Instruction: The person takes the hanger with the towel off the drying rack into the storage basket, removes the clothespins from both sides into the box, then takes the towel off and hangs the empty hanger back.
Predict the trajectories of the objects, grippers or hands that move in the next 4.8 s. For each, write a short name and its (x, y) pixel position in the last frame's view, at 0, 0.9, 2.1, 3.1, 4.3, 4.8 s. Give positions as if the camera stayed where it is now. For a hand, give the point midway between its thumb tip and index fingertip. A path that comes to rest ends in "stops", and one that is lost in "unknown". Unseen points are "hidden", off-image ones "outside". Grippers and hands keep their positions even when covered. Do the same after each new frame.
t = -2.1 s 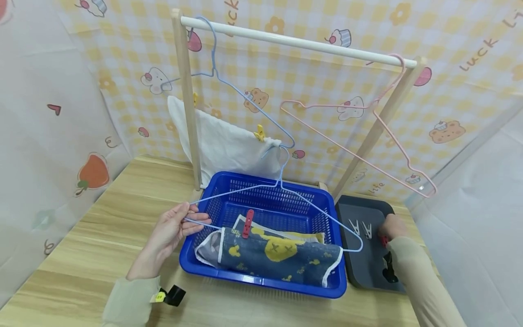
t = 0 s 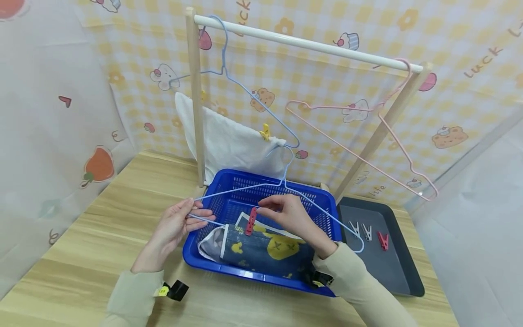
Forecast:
blue wire hanger: (284, 185) (284, 185) (285, 184) (297, 184) (292, 109) (295, 122)
dark blue towel with yellow print: (270, 250) (273, 249) (281, 251) (283, 251) (292, 209) (286, 216)
red clothespin: (252, 221) (270, 212) (365, 241) hidden hidden hidden
left hand: (194, 203) (196, 203) (195, 201) (203, 201) (194, 157) (193, 156)
right hand: (255, 210) (271, 205) (362, 236) (347, 257) (320, 251) (323, 220)

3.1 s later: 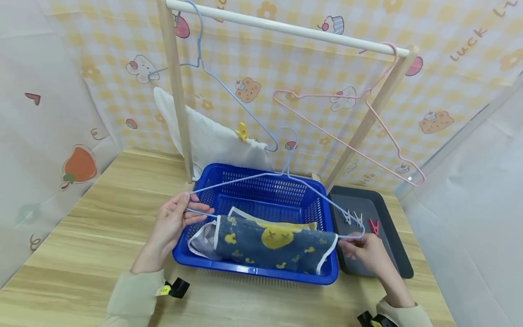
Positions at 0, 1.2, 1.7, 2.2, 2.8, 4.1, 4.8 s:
blue wire hanger: (286, 175) (277, 98) (281, 111) (288, 125) (288, 128) (291, 140) (322, 165)
dark blue towel with yellow print: (275, 243) (281, 201) (276, 208) (272, 215) (268, 216) (262, 232) (262, 232)
left hand: (190, 197) (176, 153) (175, 152) (180, 156) (183, 155) (186, 162) (206, 179)
right hand: (339, 245) (312, 241) (313, 210) (319, 203) (317, 205) (352, 193) (387, 209)

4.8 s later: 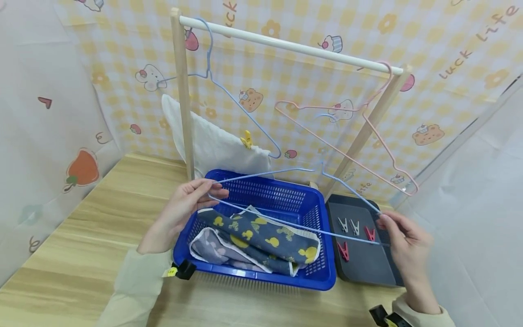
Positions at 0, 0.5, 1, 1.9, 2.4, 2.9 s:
blue wire hanger: (321, 173) (377, 174) (415, 162) (342, 108) (336, 107) (336, 107)
left hand: (211, 183) (188, 187) (189, 199) (190, 204) (190, 205) unknown
right hand: (383, 216) (446, 228) (487, 225) (392, 153) (343, 141) unknown

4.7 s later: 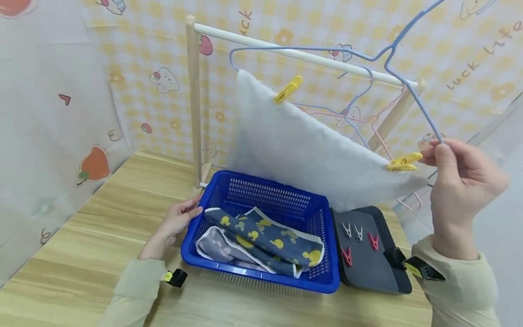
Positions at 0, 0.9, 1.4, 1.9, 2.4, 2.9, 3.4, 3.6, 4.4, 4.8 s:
blue wire hanger: (387, 56) (288, 162) (276, 176) (267, 179) stops
white towel: (311, 153) (268, 208) (266, 214) stops
yellow clothespin: (404, 163) (328, 220) (322, 228) (316, 222) (317, 222) (355, 215) (363, 237) (361, 250) (360, 260) (362, 256)
yellow clothespin: (288, 89) (232, 190) (226, 208) stops
left hand: (197, 202) (180, 178) (183, 191) (186, 197) stops
right hand: (434, 141) (336, 206) (321, 213) (319, 210) (316, 213) (357, 208) (361, 230) (360, 245) (359, 249) (347, 213)

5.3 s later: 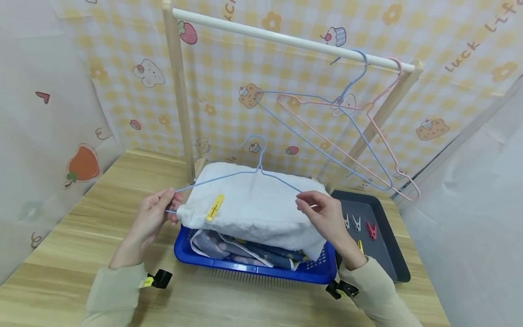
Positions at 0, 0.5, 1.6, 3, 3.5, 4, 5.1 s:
yellow clothespin: (215, 208) (215, 207) (215, 206) (349, 231) (366, 248) (374, 260) (374, 258)
right hand: (296, 200) (259, 196) (218, 195) (346, 224) (366, 243) (373, 255) (322, 231)

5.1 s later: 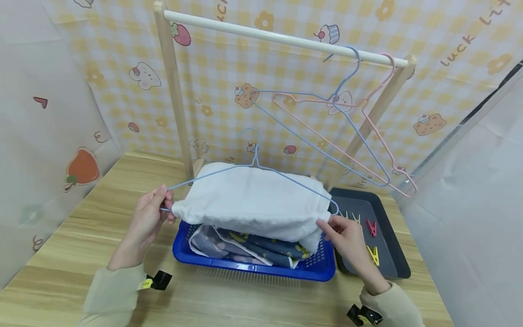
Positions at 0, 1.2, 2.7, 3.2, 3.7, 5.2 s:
blue wire hanger: (256, 164) (247, 146) (235, 138) (240, 137) (242, 137) (244, 141)
white towel: (255, 202) (261, 203) (261, 208) (262, 209) (262, 210) (260, 219)
left hand: (163, 193) (152, 183) (146, 180) (148, 179) stops
right hand: (319, 229) (312, 206) (296, 231) (305, 214) (302, 214) (306, 203)

